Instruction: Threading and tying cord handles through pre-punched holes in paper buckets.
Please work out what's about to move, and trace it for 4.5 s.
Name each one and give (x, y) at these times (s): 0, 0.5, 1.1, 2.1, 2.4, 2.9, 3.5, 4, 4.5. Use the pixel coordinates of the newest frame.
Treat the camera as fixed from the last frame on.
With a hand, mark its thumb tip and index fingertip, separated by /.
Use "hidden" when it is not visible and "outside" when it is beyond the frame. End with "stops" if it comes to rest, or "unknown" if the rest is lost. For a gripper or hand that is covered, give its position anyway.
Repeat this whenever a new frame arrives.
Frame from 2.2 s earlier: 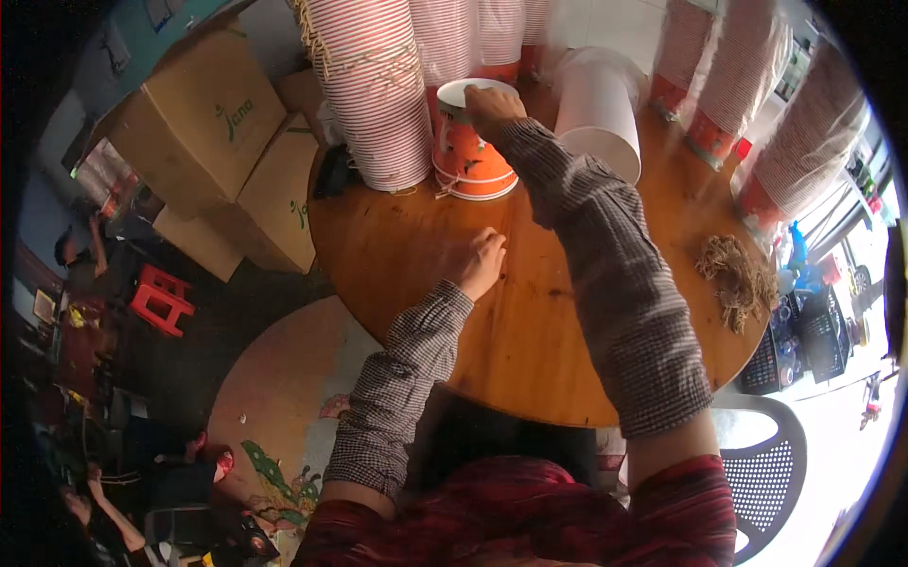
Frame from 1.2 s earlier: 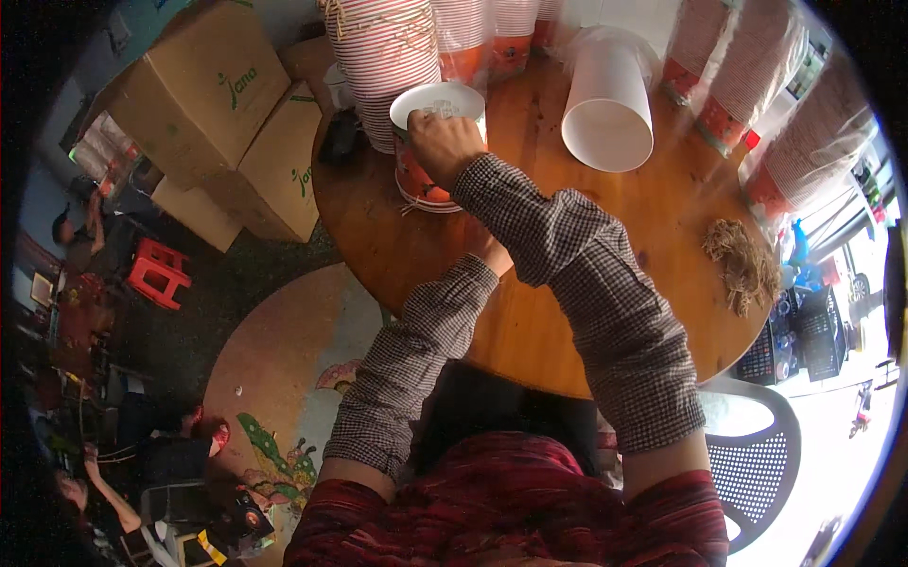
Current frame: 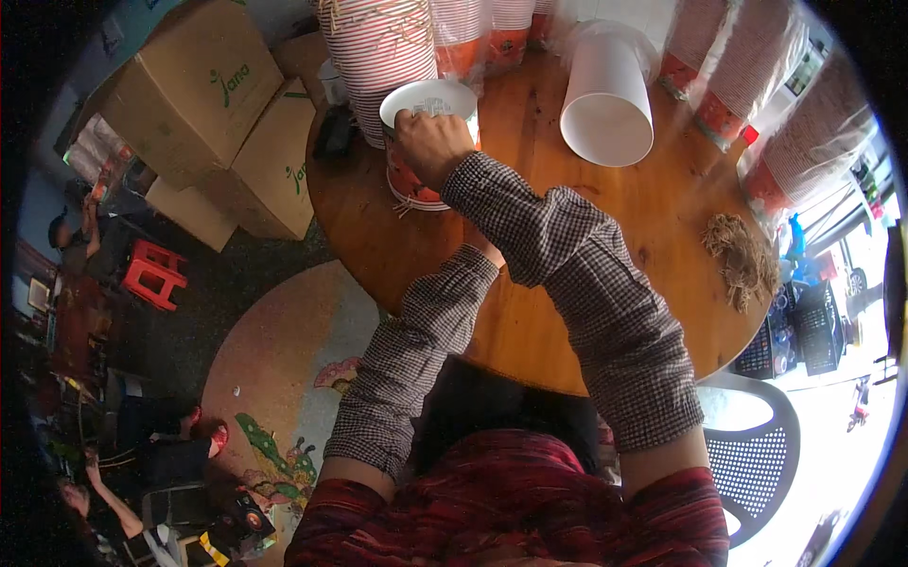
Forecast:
orange paper bucket: (607, 118) (607, 118) (607, 118) (575, 154) (539, 172) (531, 161) stops
right hand: (401, 137)/(416, 125) (475, 150)/(478, 130) (617, 166)/(631, 157) (638, 187)/(636, 191) (726, 233)/(726, 233) (710, 247)/(715, 258) (706, 239)/(706, 240) (714, 238)/(714, 237) (691, 233)/(683, 236)

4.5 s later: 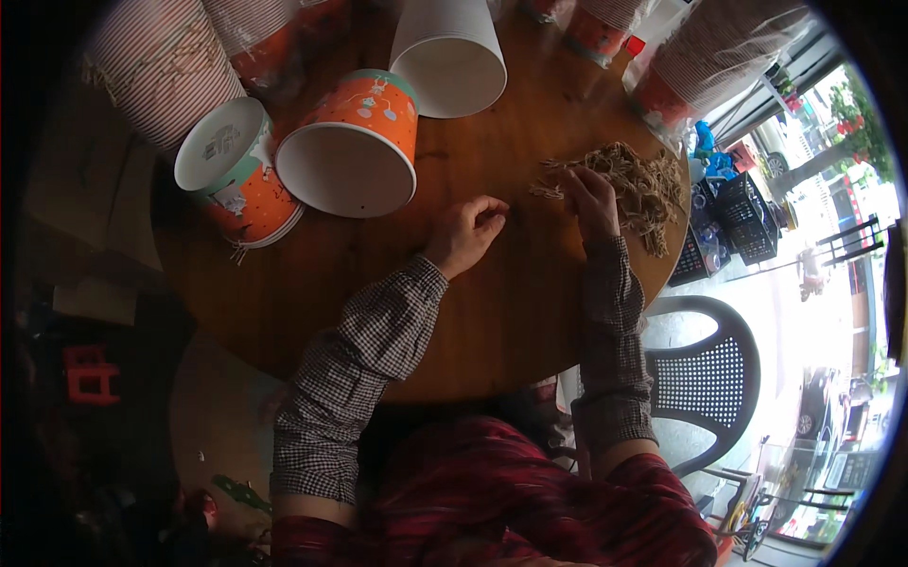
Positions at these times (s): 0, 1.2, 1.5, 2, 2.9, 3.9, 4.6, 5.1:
piece of twine cord: hidden (546, 189) (527, 194) (517, 193) (510, 212) (526, 207) stops
bundle of twine cords: (627, 187) (643, 172) stops
left hand: (503, 215)/(503, 207) (476, 211)/(487, 211) (448, 240)/(459, 245) (437, 193)/(450, 195) (430, 189)/(429, 227) (446, 205)/(445, 208) (438, 202)/(435, 204) (441, 205)/(440, 197)
right hand: (572, 172)/(563, 177) (621, 163)/(611, 151) (613, 142)/(610, 125) (479, 212)/(474, 205) (460, 237)/(456, 233) (467, 211)/(467, 211) stops

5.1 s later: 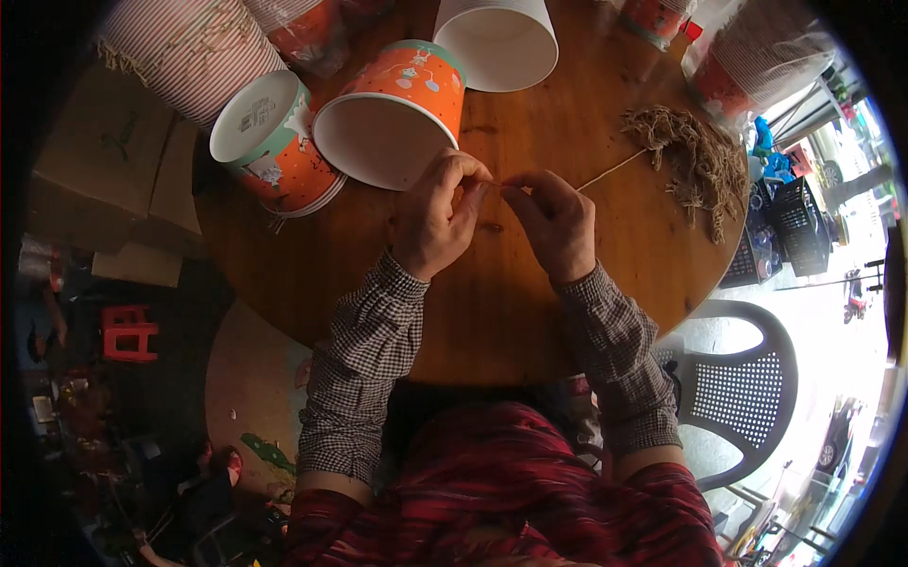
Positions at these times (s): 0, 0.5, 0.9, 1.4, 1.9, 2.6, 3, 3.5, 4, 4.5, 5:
orange paper bucket: (393, 115) (390, 116) (435, 109) (438, 111) (444, 114) (450, 114) (435, 115) (417, 116) (404, 124) (386, 119) (398, 115)
piece of twine cord: (576, 190) (590, 181) (568, 196) (560, 200) (565, 197) (563, 199) (559, 199) (553, 199) (556, 198) (533, 170) (534, 178)
left hand: (486, 181)/(484, 174) (454, 164)/(433, 149) (442, 144)/(439, 140) (463, 177)/(455, 156) (471, 185)/(464, 155) (480, 192)/(477, 163) (480, 191)/(480, 164) (469, 170)/(467, 161) (477, 178)/(472, 170) (477, 169)/(477, 160) (478, 174)/(479, 165)
right hand: (513, 192)/(516, 187) (535, 164)/(531, 166) (509, 151)/(502, 152) (487, 168)/(482, 164) (492, 167)/(487, 170) (486, 171)/(491, 169) (480, 177)/(488, 163) (479, 185)/(485, 166) (484, 182)/(487, 159) (476, 188)/(469, 177) (505, 175)/(500, 165)

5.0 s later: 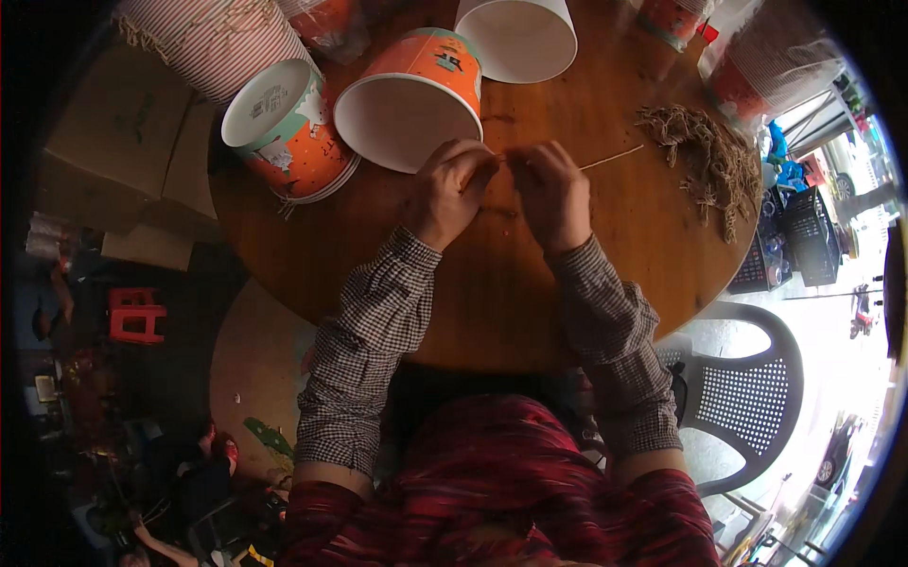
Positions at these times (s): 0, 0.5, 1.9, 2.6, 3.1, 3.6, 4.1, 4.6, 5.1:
orange paper bucket: (411, 101) (419, 103) (405, 108) (429, 107) (419, 109) (421, 110) (428, 108) (407, 109) (419, 112)
piece of twine cord: (546, 167) (537, 164) (513, 173) (525, 161) (512, 176) (514, 180) (508, 166) stops
left hand: (491, 162)/(491, 153) (490, 157)/(497, 162) (476, 147)/(485, 152) (491, 160)/(496, 160) (499, 162)/(502, 170) (497, 164)/(506, 175) (490, 159)/(500, 158) (491, 159)/(498, 154) (495, 165)/(499, 162)
right hand: (517, 164)/(512, 153) (520, 163)/(522, 155) (524, 163)/(527, 158) (557, 146)/(558, 142) (520, 182)/(518, 173) (516, 171)/(517, 164) (514, 165)/(512, 161) (513, 170)/(515, 171) (517, 176)/(523, 171)

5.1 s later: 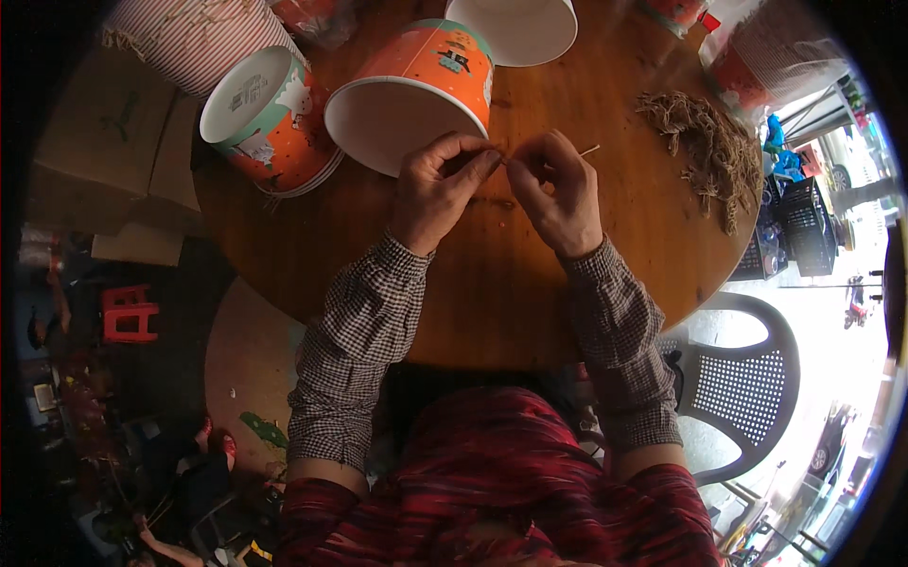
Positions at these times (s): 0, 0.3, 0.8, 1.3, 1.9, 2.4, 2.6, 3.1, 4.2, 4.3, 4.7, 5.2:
orange paper bucket: (411, 98) (407, 99) (406, 100) (412, 100) (409, 105) (409, 106) (410, 105) (407, 93) (396, 87) (399, 87) (417, 88) (441, 88)
right hand: (517, 165)/(523, 160) (511, 173)/(517, 168) (514, 166)/(518, 163) (519, 158)/(520, 154) (498, 160)/(501, 148) (509, 163)/(510, 148) (515, 157)/(515, 147) (513, 152)/(513, 146) (520, 148)/(515, 146) (522, 147)/(516, 145) (523, 145)/(519, 146) (529, 146)/(527, 145)

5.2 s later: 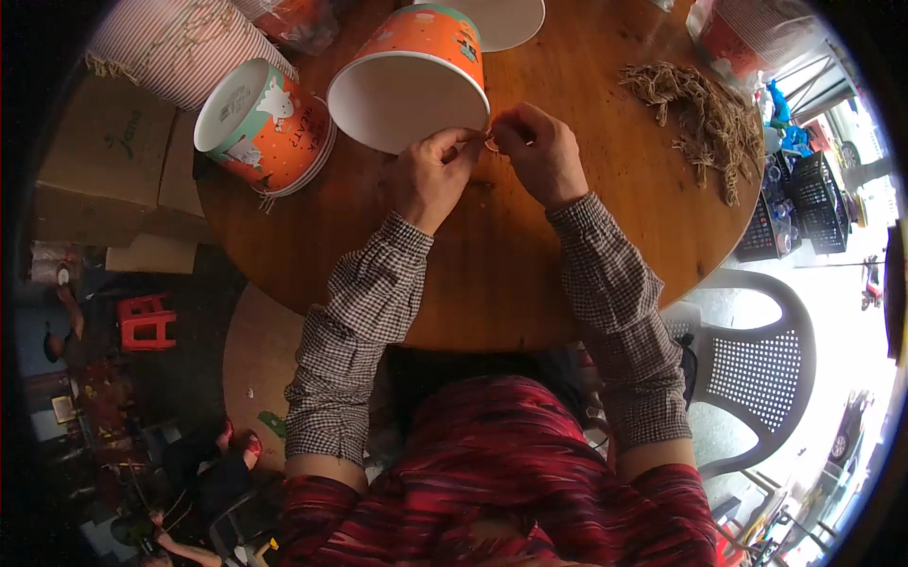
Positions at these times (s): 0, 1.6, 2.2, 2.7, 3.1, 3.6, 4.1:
orange paper bucket: (410, 79) (387, 90) (402, 82) (400, 83) (401, 87) (434, 76) (481, 139)
piece of twine cord: (492, 143) (483, 142) (489, 147) (498, 172) (503, 231) (495, 255) (405, 361)
left hand: (482, 137)/(481, 134) (470, 144)/(472, 134) (468, 140)/(487, 157) (487, 144)/(497, 152) (497, 131)/(500, 138) (488, 140)/(489, 148) (424, 195)/(411, 200)
right hand: (504, 127)/(503, 126) (497, 122)/(493, 136) (494, 163)/(492, 163) (497, 191)/(502, 189) (506, 268)/(515, 265) (508, 323)/(515, 319) (425, 462)/(420, 455)

